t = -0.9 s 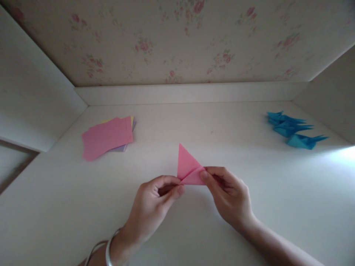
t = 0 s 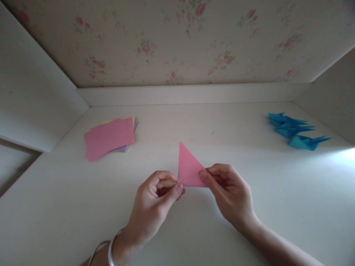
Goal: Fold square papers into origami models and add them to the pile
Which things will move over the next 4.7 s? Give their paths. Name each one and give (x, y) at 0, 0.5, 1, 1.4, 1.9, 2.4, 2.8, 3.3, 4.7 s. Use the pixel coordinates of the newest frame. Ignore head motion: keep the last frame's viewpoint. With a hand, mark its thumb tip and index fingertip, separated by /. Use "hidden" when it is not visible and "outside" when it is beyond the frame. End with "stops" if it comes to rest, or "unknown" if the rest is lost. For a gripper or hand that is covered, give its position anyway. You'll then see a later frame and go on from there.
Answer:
pink folded origami paper: (189, 169) (189, 170) (188, 171) (190, 170) (188, 168) (179, 162) (191, 176) (191, 184) (195, 197)
left hand: (181, 185)/(176, 184) (186, 184)/(186, 178) (183, 184)/(184, 183) (182, 182)/(183, 182) (180, 181)/(180, 181) (172, 172)/(171, 171) (190, 191)/(191, 192) (199, 199)/(201, 204) (199, 209)/(198, 218)
right hand: (204, 174)/(206, 175) (202, 175)/(206, 175) (201, 176)/(205, 175) (193, 184)/(200, 169) (197, 178)/(201, 165) (200, 185)/(191, 172) (199, 177)/(199, 193) (197, 177)/(198, 198) (223, 158)/(205, 170)

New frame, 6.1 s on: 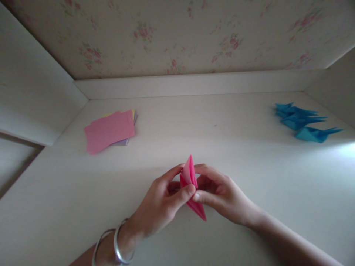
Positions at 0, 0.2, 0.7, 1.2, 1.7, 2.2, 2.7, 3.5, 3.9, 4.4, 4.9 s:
pink folded origami paper: (191, 186) (190, 186) (191, 184) (192, 186) (192, 191) (191, 192) (187, 188) (185, 189) (187, 189) (193, 187) (199, 190)
left hand: (196, 187)/(196, 170) (195, 186)/(196, 170) (191, 183)/(191, 167) (193, 185)/(193, 169) (195, 183)/(199, 187) (192, 180)/(195, 195) (185, 175)/(192, 185) (186, 177)/(191, 177) (185, 176)/(192, 177) (185, 184)/(192, 165) (186, 180)/(192, 170)
right hand: (193, 196)/(184, 175) (191, 197)/(183, 176) (192, 189)/(187, 176) (193, 197)/(186, 174) (192, 196)/(186, 174) (193, 195)/(187, 173) (190, 206)/(187, 170) (190, 195)/(184, 166) (194, 190)/(185, 165) (205, 188)/(191, 170) (200, 181)/(196, 178)

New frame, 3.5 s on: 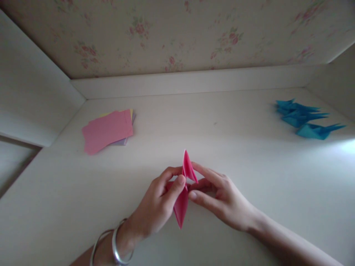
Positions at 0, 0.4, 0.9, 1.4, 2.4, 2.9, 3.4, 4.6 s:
pink folded origami paper: (184, 189) (186, 189) (192, 187) (198, 190) (192, 191) (189, 192) (191, 195) (198, 207)
left hand: (185, 177)/(190, 177) (184, 176)/(191, 176) (184, 184)/(191, 165) (185, 180)/(191, 169) (184, 173)/(184, 171) (182, 171)/(181, 174) (184, 176)/(185, 175) (197, 189)/(197, 197)
right hand: (189, 195)/(182, 165) (193, 191)/(184, 165) (205, 188)/(190, 170) (200, 181)/(196, 178) (204, 177)/(190, 170) (202, 172)/(189, 165) (193, 176)/(190, 183) (190, 183)/(190, 188)

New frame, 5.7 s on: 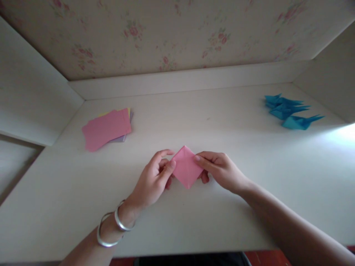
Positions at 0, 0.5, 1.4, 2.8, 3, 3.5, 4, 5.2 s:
left hand: (176, 162)/(176, 156) (180, 181)/(182, 155) (179, 168)/(183, 167) (178, 171)/(177, 159) (177, 167)/(179, 162) (184, 183)/(186, 162) (178, 177)/(186, 166) (179, 176)/(190, 167)
right hand: (193, 158)/(197, 173) (200, 166)/(188, 159) (198, 159)/(193, 168) (196, 165)/(190, 164) (195, 163)/(190, 165) (197, 173)/(192, 167) (196, 173)/(189, 170) (192, 178)/(187, 169)

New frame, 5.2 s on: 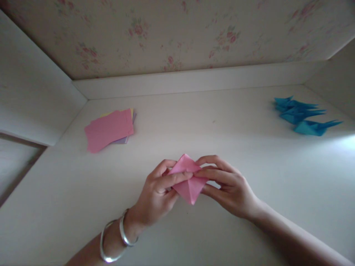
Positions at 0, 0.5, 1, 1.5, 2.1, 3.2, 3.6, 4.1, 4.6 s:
pink folded origami paper: (189, 180) (186, 180) (189, 185) (190, 184) (190, 183) (195, 194) (194, 196) (200, 181) (200, 180)
left hand: (184, 184)/(196, 175) (190, 186)/(194, 178) (193, 192)/(194, 200) (187, 178)/(189, 186) (186, 175)/(188, 164) (186, 176)/(191, 178) (186, 175)/(189, 181) (188, 180)/(194, 170) (188, 184)/(193, 168)
right hand: (198, 187)/(193, 177) (197, 183)/(190, 181) (200, 183)/(195, 187) (197, 176)/(196, 181) (195, 174)/(201, 185) (195, 179)/(189, 180) (190, 180)/(188, 181) (199, 163)/(197, 160) (199, 164)/(198, 162)

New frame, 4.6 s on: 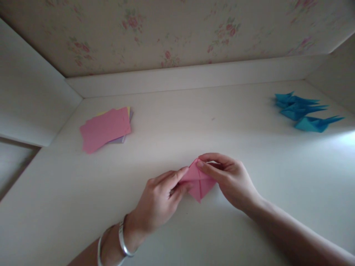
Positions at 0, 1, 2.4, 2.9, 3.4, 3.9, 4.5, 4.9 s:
pink folded origami paper: (199, 180) (197, 182) (193, 193) (197, 193) (191, 196) (186, 191) (183, 188) (184, 185)
left hand: (187, 184)/(193, 168) (185, 181)/(195, 170) (198, 189)/(200, 176) (191, 181)/(203, 175) (196, 186)/(203, 175) (188, 179)/(190, 163) (177, 168)/(179, 167) (177, 165)/(180, 165)
right hand: (198, 163)/(198, 161) (198, 164)/(198, 161) (192, 171)/(188, 173) (193, 168)/(191, 171) (190, 175)/(189, 162) (189, 176)/(188, 172) (190, 173)/(188, 178) (190, 171)/(189, 174)

